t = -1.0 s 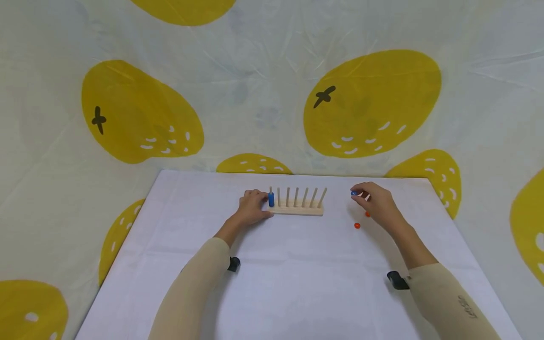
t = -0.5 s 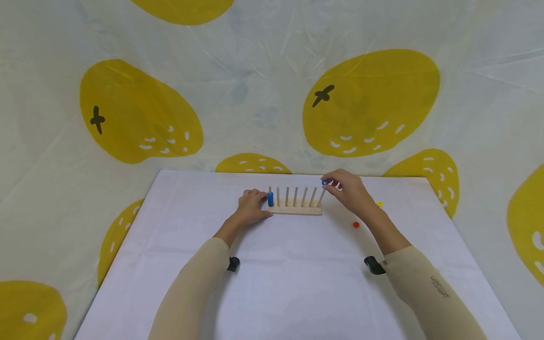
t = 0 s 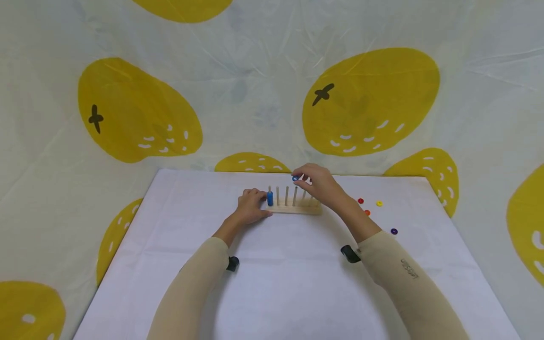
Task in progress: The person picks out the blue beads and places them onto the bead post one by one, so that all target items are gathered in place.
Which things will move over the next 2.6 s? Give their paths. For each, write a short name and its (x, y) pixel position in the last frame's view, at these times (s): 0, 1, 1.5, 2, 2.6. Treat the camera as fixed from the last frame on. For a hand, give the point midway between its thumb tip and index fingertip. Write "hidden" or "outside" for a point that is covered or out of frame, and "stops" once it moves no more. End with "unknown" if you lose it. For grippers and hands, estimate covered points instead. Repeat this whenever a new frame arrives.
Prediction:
blue ring bead: (295, 178) (270, 185) (269, 187) (270, 192) (270, 192)
right hand: (299, 180) (273, 186) (273, 189) (275, 188) (284, 185)

